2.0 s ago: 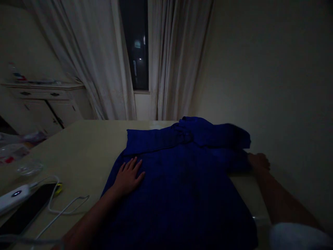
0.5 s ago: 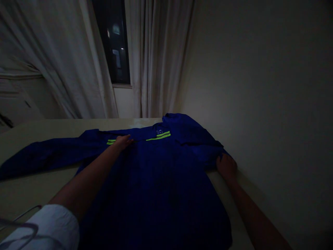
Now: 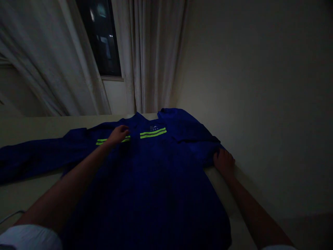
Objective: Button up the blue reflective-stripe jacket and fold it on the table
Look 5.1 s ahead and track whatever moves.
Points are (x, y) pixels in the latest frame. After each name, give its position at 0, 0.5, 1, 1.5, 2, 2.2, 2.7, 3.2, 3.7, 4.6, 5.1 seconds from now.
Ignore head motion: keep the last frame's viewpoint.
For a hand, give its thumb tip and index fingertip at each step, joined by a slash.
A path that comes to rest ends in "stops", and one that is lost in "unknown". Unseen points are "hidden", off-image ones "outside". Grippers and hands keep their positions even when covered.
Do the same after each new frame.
blue reflective-stripe jacket: (143, 174) (137, 169) (139, 169) (137, 169) (141, 169) (141, 169) (139, 170) stops
left hand: (129, 130)/(129, 128) (126, 142)/(125, 137) (126, 142)/(126, 137) (127, 143)/(127, 137) (126, 143)/(126, 137) (126, 143)/(126, 137) (126, 143)/(126, 136) (126, 143)/(128, 137) (130, 143)/(129, 137) (134, 149)/(139, 143) (142, 153)/(143, 148)
right hand: (217, 153)/(219, 150) (144, 150)/(148, 145) (158, 138)/(158, 134) (134, 131)/(136, 130) (146, 128)/(145, 127) (141, 132)/(138, 130) (139, 136)/(138, 136) (139, 150)/(139, 150) (138, 156)/(138, 156) (142, 159)/(139, 151) (140, 163)/(140, 163)

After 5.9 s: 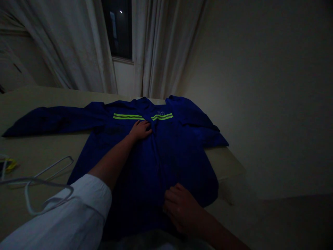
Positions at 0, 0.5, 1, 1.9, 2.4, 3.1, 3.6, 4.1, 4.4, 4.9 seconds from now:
left hand: (152, 130)/(151, 126) (158, 142)/(154, 133) (154, 132)/(151, 126) (149, 185)/(149, 167) (148, 185)/(149, 168) (149, 183)/(151, 166) (159, 177)/(162, 164) (158, 177)/(162, 165) (158, 177)/(161, 165) (155, 176)/(161, 165)
right hand: (164, 209)/(165, 211) (162, 194)/(161, 195) (152, 193)/(154, 182) (161, 192)/(162, 199) (155, 195)/(157, 198) (171, 190)/(167, 183) (159, 189)/(161, 184) (160, 190)/(160, 184) (160, 189)/(159, 183) (160, 186)/(159, 183)

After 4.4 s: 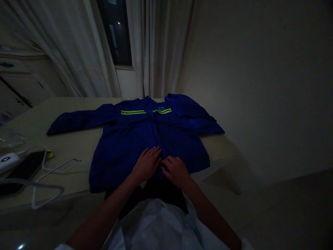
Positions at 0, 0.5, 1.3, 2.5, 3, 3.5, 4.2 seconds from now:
left hand: (160, 159)/(162, 150) (157, 158)/(162, 150) (160, 169)/(164, 159) (153, 171)/(161, 164) (155, 171)/(162, 164) (156, 171)/(163, 166) (157, 175)/(162, 173)
right hand: (162, 168)/(161, 164) (161, 166)/(161, 164) (166, 169)/(165, 172) (168, 172)/(164, 172) (167, 170)/(164, 171) (166, 172)/(165, 172) (166, 173)/(166, 174)

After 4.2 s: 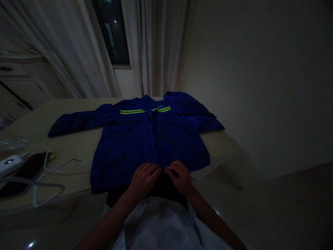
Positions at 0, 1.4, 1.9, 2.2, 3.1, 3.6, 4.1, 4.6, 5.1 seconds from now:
left hand: (157, 172)/(162, 170) (160, 176)/(164, 173) (161, 175)/(162, 175) (160, 174)/(160, 173) (158, 177)/(161, 176) (157, 178)/(163, 176) (159, 178)/(163, 175) (161, 179)/(164, 178) (162, 179)/(165, 176)
right hand: (166, 170)/(166, 171) (165, 170)/(165, 172) (164, 169)/(165, 172) (164, 169)/(165, 172) (161, 170)/(162, 173) (160, 168)/(161, 169) (160, 171)/(159, 171) (159, 163)/(160, 163) (160, 150)/(161, 149)

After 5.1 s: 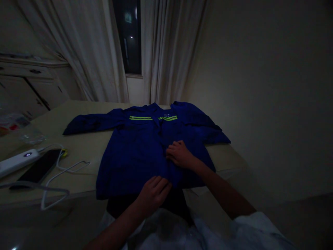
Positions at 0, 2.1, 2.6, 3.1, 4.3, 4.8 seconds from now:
right hand: (167, 158)/(168, 158) (156, 117)/(157, 117) (157, 119)/(156, 118) (154, 119)/(155, 119) (156, 116)/(156, 115) (153, 116)/(153, 115)

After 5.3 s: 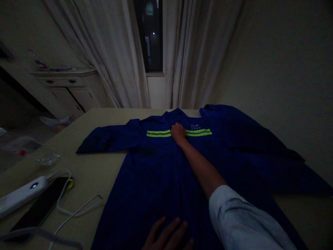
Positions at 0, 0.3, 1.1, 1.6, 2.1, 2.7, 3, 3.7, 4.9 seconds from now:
blue reflective-stripe jacket: (174, 169) (174, 168) (184, 201) (186, 203) (186, 204) (186, 207) (184, 198) (190, 207) (181, 167)
left hand: (188, 246)/(192, 241) (184, 247)/(191, 239) outside outside outside outside outside (177, 234)/(179, 218) (166, 127)/(165, 126)
right hand: (173, 128)/(172, 129) (173, 129)/(173, 130) outside/(200, 247) outside outside outside (292, 244)/(286, 225) (290, 190)/(299, 185) (290, 192)/(295, 187)

